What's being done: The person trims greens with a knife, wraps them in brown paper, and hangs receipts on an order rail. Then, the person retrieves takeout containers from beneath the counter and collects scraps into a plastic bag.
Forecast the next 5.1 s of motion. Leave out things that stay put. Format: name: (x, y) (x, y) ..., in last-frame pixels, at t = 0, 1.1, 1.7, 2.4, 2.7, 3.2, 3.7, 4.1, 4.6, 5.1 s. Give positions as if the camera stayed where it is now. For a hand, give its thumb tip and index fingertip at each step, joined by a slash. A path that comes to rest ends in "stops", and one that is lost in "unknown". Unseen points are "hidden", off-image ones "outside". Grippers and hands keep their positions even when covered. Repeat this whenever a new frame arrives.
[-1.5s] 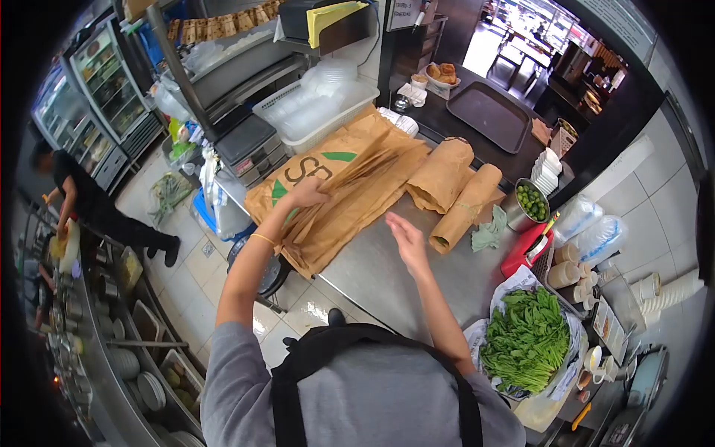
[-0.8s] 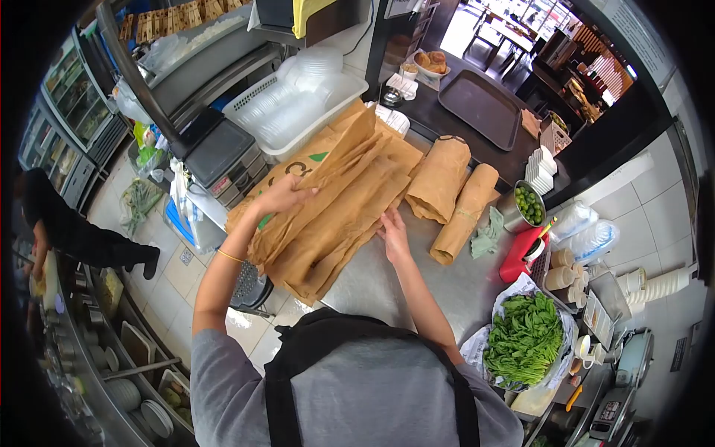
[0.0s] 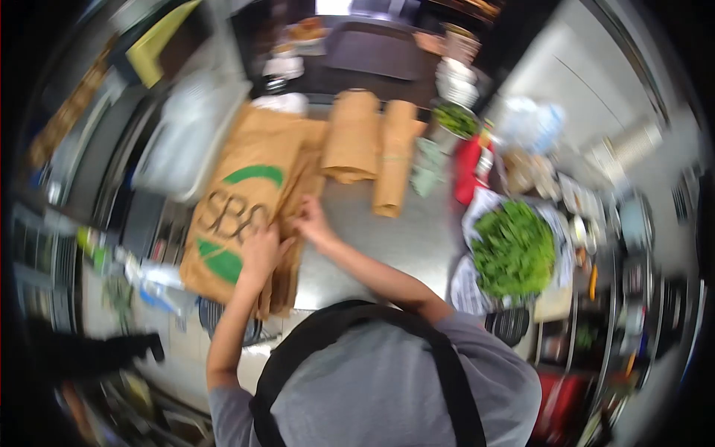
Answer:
stack of brown paper with green logo: (255, 203) (255, 207) (246, 208) (252, 206) (252, 206) (249, 210) (224, 216) (215, 208) (242, 207) (248, 209)
plain brown paper sheet: hidden (288, 211) (283, 215) (376, 180) (412, 206) (428, 225) (340, 200) (295, 205) hidden hidden
left hand: (286, 240)/(273, 224) (239, 224)/(238, 203) (252, 229)/(253, 206) (282, 224)/(284, 214) (281, 227)/(283, 211) (212, 219)/(207, 187) (204, 218)/(200, 184) (208, 218)/(208, 183) (275, 227)/(249, 192) (251, 223)/(248, 193)
right hand: (289, 220)/(300, 193) (302, 213)/(307, 198) (288, 219)/(286, 207) (422, 212)/(420, 192) (463, 229)/(463, 205) (450, 181)/(448, 145) (394, 146)/(395, 116) (359, 200)/(353, 175) (272, 176)/(272, 172) (294, 186)/(297, 177)

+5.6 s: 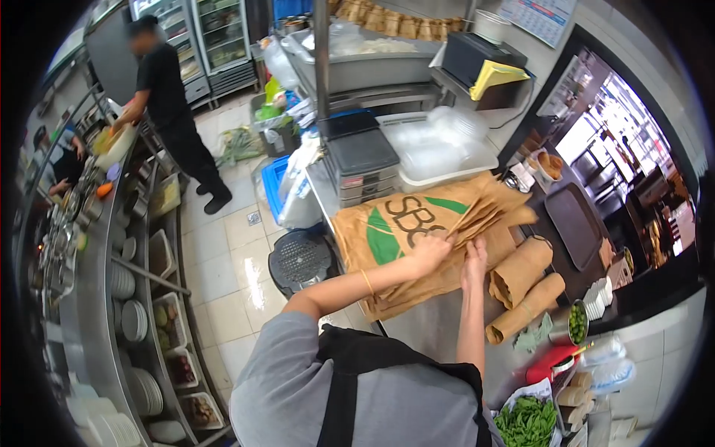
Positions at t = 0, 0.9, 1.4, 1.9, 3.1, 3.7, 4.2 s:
stack of brown paper with green logo: (422, 235) (455, 246) stops
brown paper sheet with torn edge: (452, 255) (492, 348) (502, 341) (511, 335) stops
bunch of leafy greens: (526, 422) (526, 422) (526, 422) (526, 422) (506, 439) stops
left hand: (440, 245)/(452, 229) (466, 362)/(487, 347) unknown
right hand: (468, 242)/(475, 229) (512, 379)/(524, 370) (498, 388)/(519, 384) outside outside outside outside

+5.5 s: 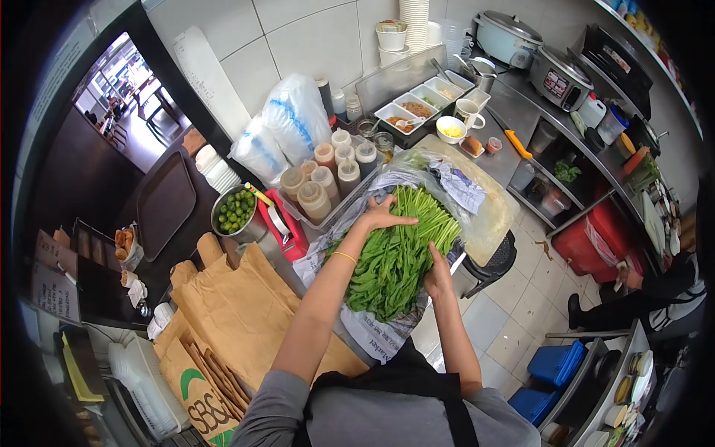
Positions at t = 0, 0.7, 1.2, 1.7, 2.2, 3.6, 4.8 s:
bunch of leafy greens: (393, 251) (393, 252) (392, 252) (395, 247) (394, 248) (381, 239) (383, 240)
left hand: (415, 225)/(391, 199) (416, 223)/(396, 201) (426, 233)/(397, 202) (414, 225)/(390, 196) (412, 225)/(396, 202) (393, 211)/(388, 206) (398, 211)/(392, 213)
right hand: (433, 243)/(427, 239) (433, 244)/(426, 241) (430, 245)/(427, 241) (416, 233)/(427, 230) (430, 233)/(435, 240) (387, 226)/(425, 233) (413, 223)/(416, 229)

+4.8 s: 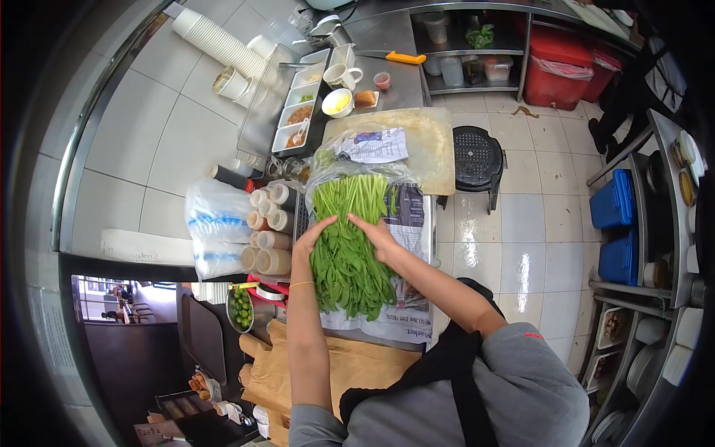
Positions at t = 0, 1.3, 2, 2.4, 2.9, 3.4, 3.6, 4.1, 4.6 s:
brown paper sheet with torn edge: (335, 374) (335, 374) (335, 374) (335, 374) (325, 358) (314, 366) (312, 365) (320, 366) (321, 362)
bunch of leafy greens: (351, 244) (308, 248) (340, 419) (358, 417) (356, 408) (358, 407) (356, 406) (354, 402) (346, 403)
left hand: (334, 216)/(339, 218) (261, 239)/(272, 226) (318, 411)/(318, 389) (348, 406)/(349, 388) (359, 401)/(346, 366) (352, 402)/(348, 371) (351, 399)/(345, 366) (347, 393)/(329, 360) (368, 393)/(336, 385)
right hand: (351, 217)/(368, 213) (298, 255)/(306, 223) (338, 419)/(330, 411) (358, 406)/(355, 405) (369, 399)/(369, 397) (370, 390)/(370, 385) (367, 393)/(370, 387) (356, 394)/(364, 392) (363, 394)/(372, 388)

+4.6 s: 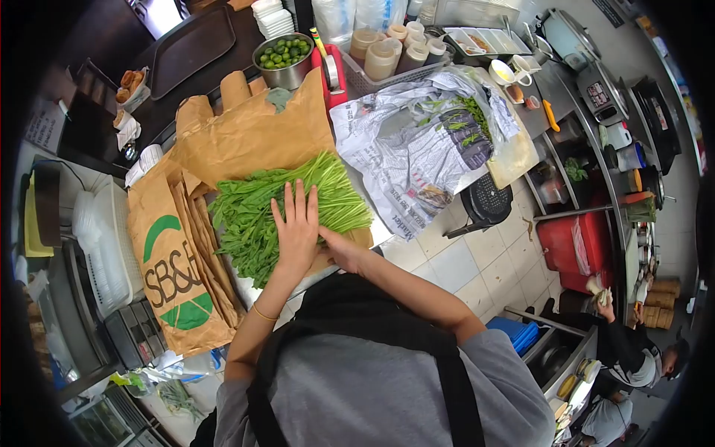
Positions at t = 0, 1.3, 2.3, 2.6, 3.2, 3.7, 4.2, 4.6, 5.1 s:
brown paper sheet with torn edge: (274, 165) (270, 164) (310, 221) (310, 220) (309, 216) (308, 214) (305, 217) (280, 226) (299, 197)
bunch of leafy greens: (287, 215) (279, 220) (299, 230) (295, 232) (269, 220) (264, 216) (277, 214) (250, 226) (307, 223)
left hand: (311, 229)/(312, 187) (308, 216)/(305, 184) (334, 226)/(337, 209) (337, 227)/(345, 191) (302, 211)/(292, 183) (322, 196)/(316, 183) (329, 219)/(327, 213) (267, 295)/(264, 281) (233, 226)/(235, 219)
right hand: (312, 223)/(306, 231) (358, 240)/(351, 235) (357, 221)/(356, 215) (352, 214)/(351, 208) (332, 184)/(338, 182) (325, 164)/(320, 153) (286, 179)/(296, 173) (261, 172)/(282, 165) (345, 205)/(371, 212)

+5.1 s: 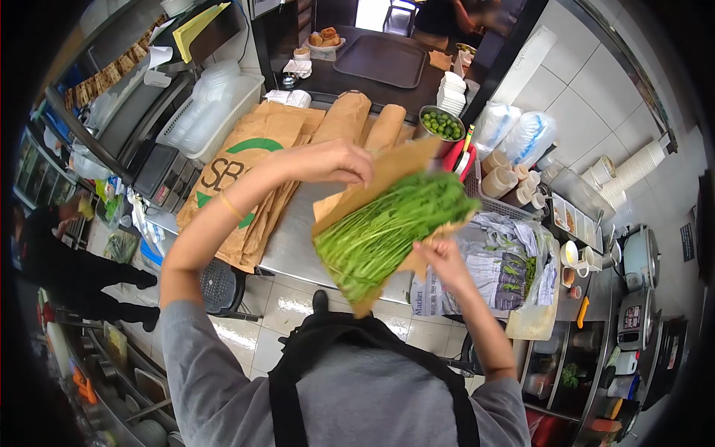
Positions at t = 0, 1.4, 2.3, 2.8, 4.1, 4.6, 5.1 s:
brown paper sheet with torn edge: (385, 218) (375, 213) (356, 223) (359, 224) (353, 221) (352, 217) (354, 224)
bunch of leafy greens: (391, 229) (378, 232) (360, 231) (358, 217) (414, 212) (415, 204) hidden
left hand: (357, 185)/(363, 183) (341, 207)/(358, 194) (342, 268)/(347, 243) (335, 267)/(347, 230) (327, 257)/(330, 219) (343, 248)/(351, 196) (338, 247)/(345, 211)
right hand: (415, 243)/(425, 263) (374, 265)/(373, 220) (361, 265)/(355, 234) (373, 271)/(356, 227) (372, 254)/(349, 213) (374, 238)/(356, 207) (358, 204)/(359, 205)

